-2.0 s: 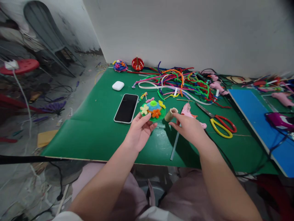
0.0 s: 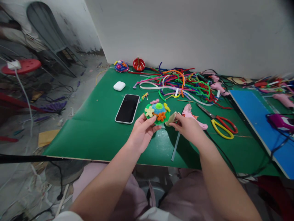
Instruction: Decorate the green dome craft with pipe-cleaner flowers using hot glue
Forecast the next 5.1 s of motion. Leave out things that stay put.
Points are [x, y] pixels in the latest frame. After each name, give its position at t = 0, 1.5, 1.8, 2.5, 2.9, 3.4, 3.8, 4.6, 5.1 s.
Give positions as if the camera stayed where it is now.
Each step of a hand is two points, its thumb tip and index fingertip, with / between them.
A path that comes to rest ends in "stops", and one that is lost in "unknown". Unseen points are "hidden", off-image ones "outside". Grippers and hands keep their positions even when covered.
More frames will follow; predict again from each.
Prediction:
green dome craft with flowers: [158, 113] [157, 113] [158, 113] [163, 116] stops
left hand: [157, 117]/[155, 111] [156, 117]/[155, 112] [157, 117]/[156, 112] [162, 120]/[162, 115] stops
right hand: [172, 124]/[173, 123] [175, 123]/[172, 122] [176, 128]/[174, 126] [176, 124]/[170, 119] [174, 124]/[168, 118] [173, 124]/[169, 121] stops

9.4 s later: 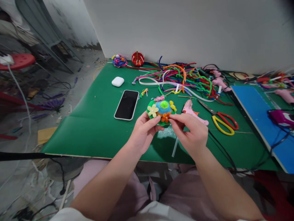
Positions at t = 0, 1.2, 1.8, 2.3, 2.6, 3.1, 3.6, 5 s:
green dome craft with flowers: [162, 112] [161, 110] [163, 111] [164, 111] [164, 111] [163, 113] [165, 118] [164, 128]
left hand: [161, 117]/[161, 111] [167, 123]/[165, 115] [168, 125]/[168, 117] [166, 125]/[168, 118] [167, 125]/[168, 119] [161, 123]/[161, 114] [157, 128]/[161, 117] [161, 118]/[161, 105]
right hand: [172, 121]/[169, 118] [171, 127]/[164, 120] [170, 127]/[164, 120] [169, 127]/[162, 120] [170, 127]/[163, 119] [192, 113]/[190, 104] [183, 115]/[177, 99] [174, 128]/[170, 108]

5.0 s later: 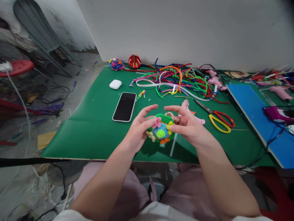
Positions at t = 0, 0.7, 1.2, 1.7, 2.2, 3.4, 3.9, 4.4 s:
right hand: [169, 128]/[165, 108] [171, 123]/[167, 107] [170, 125]/[167, 108] [172, 129]/[169, 109] [173, 133]/[171, 112] [172, 133]/[169, 112] [173, 131]/[169, 111] [171, 134]/[168, 110]

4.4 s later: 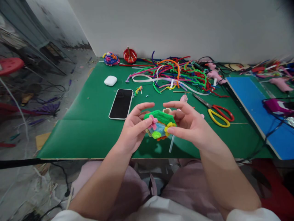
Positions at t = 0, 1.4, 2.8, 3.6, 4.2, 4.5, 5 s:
green dome craft with flowers: [159, 125] [159, 122] [142, 111] [153, 101] [153, 99] [152, 98] [156, 96]
small beige tube container: [167, 112] [167, 112] [166, 113] [235, 100] stops
pink hot glue gun: [184, 99] [184, 99] [184, 99] [184, 99] [184, 99] [198, 109] [189, 107]
left hand: [153, 118]/[152, 105] [154, 117]/[153, 105] [133, 103]/[136, 102] [148, 97]/[148, 90] [151, 104]/[148, 88] [153, 106]/[147, 87] [146, 105]/[155, 91]
right hand: [168, 131]/[164, 106] [170, 122]/[168, 102] [165, 118]/[161, 105] [231, 100]/[241, 93] [234, 96]/[249, 86] [187, 114]/[190, 100] [184, 113]/[187, 109]

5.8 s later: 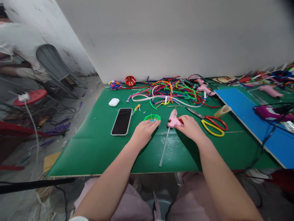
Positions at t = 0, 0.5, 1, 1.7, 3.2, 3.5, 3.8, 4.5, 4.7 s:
pink hot glue gun: [175, 121] [175, 121] [178, 122] [181, 122] [191, 126] stops
red and yellow scissors: [208, 122] [208, 122] [208, 122] [208, 122] [205, 119] [207, 120] [211, 117] [221, 107] [222, 107]
left hand: [150, 128]/[160, 121] [141, 122]/[145, 110] [141, 120]/[143, 114] [146, 123]/[151, 119] [144, 120]/[145, 116] [145, 115]/[146, 113] [155, 106]/[156, 105] [170, 99]/[170, 97] [169, 94]/[169, 92]
right hand: [176, 126]/[178, 121] [176, 126]/[178, 121] [180, 126]/[182, 121] [183, 126]/[185, 122] [211, 125]/[208, 121] [214, 125]/[210, 120] [215, 123]/[211, 117] [216, 113]/[218, 107] [216, 114]/[217, 107]

